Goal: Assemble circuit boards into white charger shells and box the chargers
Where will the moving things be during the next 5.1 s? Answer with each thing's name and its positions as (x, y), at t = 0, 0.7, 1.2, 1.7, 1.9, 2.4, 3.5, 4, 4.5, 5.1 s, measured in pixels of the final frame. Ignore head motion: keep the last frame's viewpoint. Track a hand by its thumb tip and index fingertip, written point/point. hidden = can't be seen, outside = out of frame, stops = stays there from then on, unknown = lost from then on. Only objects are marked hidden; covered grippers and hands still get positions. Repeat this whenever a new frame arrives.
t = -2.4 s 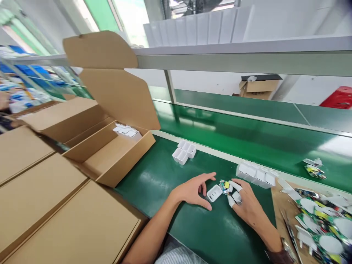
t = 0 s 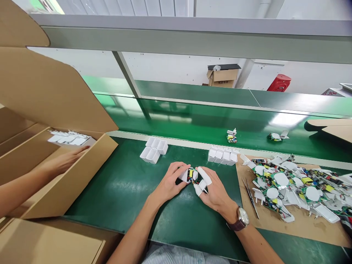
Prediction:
white charger shell: (185, 175) (187, 177) (186, 175) (188, 173) (187, 174) (186, 174) (192, 177) (192, 174) (188, 174) (195, 177)
circuit board with white plug: (193, 175) (192, 176) (191, 175) (189, 171) (187, 172) (187, 171) hidden (195, 167) (192, 172) (190, 177)
left hand: (187, 180)/(191, 166) (192, 187)/(193, 167) (187, 179)/(188, 162) (187, 179)/(180, 156) (187, 177)/(183, 158) (186, 177)/(182, 159) (192, 183)/(187, 163) (195, 193)/(186, 159) (195, 192)/(181, 156) (180, 132)/(178, 122)
right hand: (199, 185)/(198, 168) (196, 183)/(196, 169) (198, 182)/(190, 174) (197, 181)/(188, 175) (195, 181)/(187, 175) (194, 181)/(189, 173) (197, 175)/(191, 175) (197, 177)/(195, 170) (198, 178)/(193, 173) (199, 182)/(194, 177)

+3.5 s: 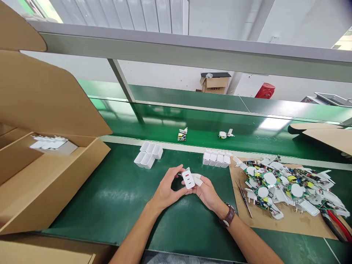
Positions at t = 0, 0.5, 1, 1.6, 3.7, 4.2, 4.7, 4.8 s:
circuit board with white plug: hidden (191, 171) (188, 175) (186, 180) (185, 178) hidden hidden hidden
left hand: (188, 186)/(183, 166) (191, 196)/(182, 162) (191, 195)/(177, 160) (176, 136)/(173, 127) (213, 160)/(208, 152) (195, 204)/(186, 158) (199, 200)/(183, 159) (200, 198)/(185, 161)
right hand: (193, 178)/(187, 178) (193, 180)/(190, 173) (194, 181)/(188, 176) (195, 185)/(189, 180) (192, 184)/(188, 178) unknown

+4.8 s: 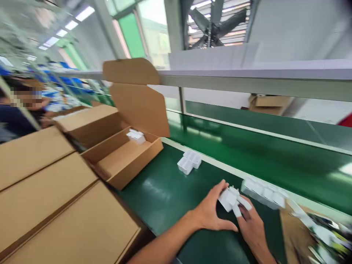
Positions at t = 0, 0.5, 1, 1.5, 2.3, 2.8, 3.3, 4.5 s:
white charger shell: (227, 199) (233, 206) (232, 204) (228, 202) (225, 204) (225, 207) stops
left hand: (237, 234)/(224, 182) (229, 213)/(226, 187) (231, 214)/(227, 187) (223, 207)/(224, 185) (223, 205)/(221, 195) (225, 203)/(226, 199) (226, 205)/(227, 201) (224, 206)/(228, 201)
right hand: (235, 208)/(234, 198) (239, 204)/(228, 200) (238, 204)/(228, 200) (228, 213)/(239, 194) (226, 215)/(238, 187) (225, 214)/(237, 187) (226, 215)/(237, 187) (226, 215)/(236, 190)

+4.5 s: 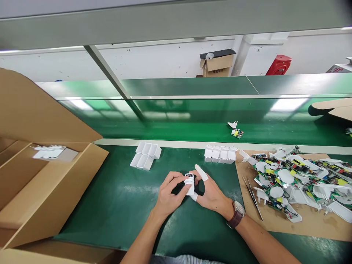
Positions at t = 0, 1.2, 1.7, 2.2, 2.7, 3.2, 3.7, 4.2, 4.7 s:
white charger shell: (189, 185) (191, 155) (202, 156) stops
circuit board with white plug: (236, 132) (236, 132) (236, 132) (221, 131) (217, 189) (184, 201) (183, 200) (185, 202) (177, 220)
left hand: (187, 184)/(189, 179) (196, 162)/(189, 150) (206, 133)/(200, 131) (213, 134)/(206, 128) (190, 172)/(190, 154) (185, 190)/(189, 180) (186, 190)/(188, 181) (188, 194)/(191, 185) (184, 203)/(188, 193)
right hand: (192, 189)/(194, 165) (193, 188)/(191, 175) (191, 190)/(188, 181) (190, 189)/(187, 180) (203, 174)/(201, 162) (198, 182)/(193, 173) (198, 185)/(192, 179) (197, 187)/(191, 182) (195, 193)/(189, 187)

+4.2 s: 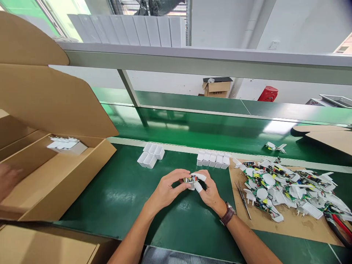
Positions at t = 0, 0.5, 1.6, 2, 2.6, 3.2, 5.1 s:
circuit board with white plug: (190, 180) (186, 187) hidden hidden hidden (180, 185) (179, 189)
red and black pliers: (337, 226) (337, 226) (337, 226) outside outside (212, 210) (216, 212)
right hand: (195, 182)/(191, 176) (194, 186)/(190, 179) (340, 224)/(340, 215) outside outside (220, 218)/(211, 201) (344, 225)/(323, 198)

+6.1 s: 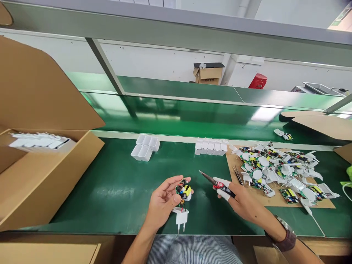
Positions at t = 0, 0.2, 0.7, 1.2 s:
circuit board with white plug: (184, 192) (185, 197) (194, 204) (197, 206)
red and black pliers: (219, 186) (220, 191) (223, 189) (223, 193)
left hand: (180, 194)/(183, 178) (178, 200)/(185, 182) (193, 218)/(190, 189) (200, 226)/(194, 192)
right hand: (224, 192)/(214, 187) (233, 196)/(211, 178) (239, 188)/(220, 185) (236, 192)/(223, 186)

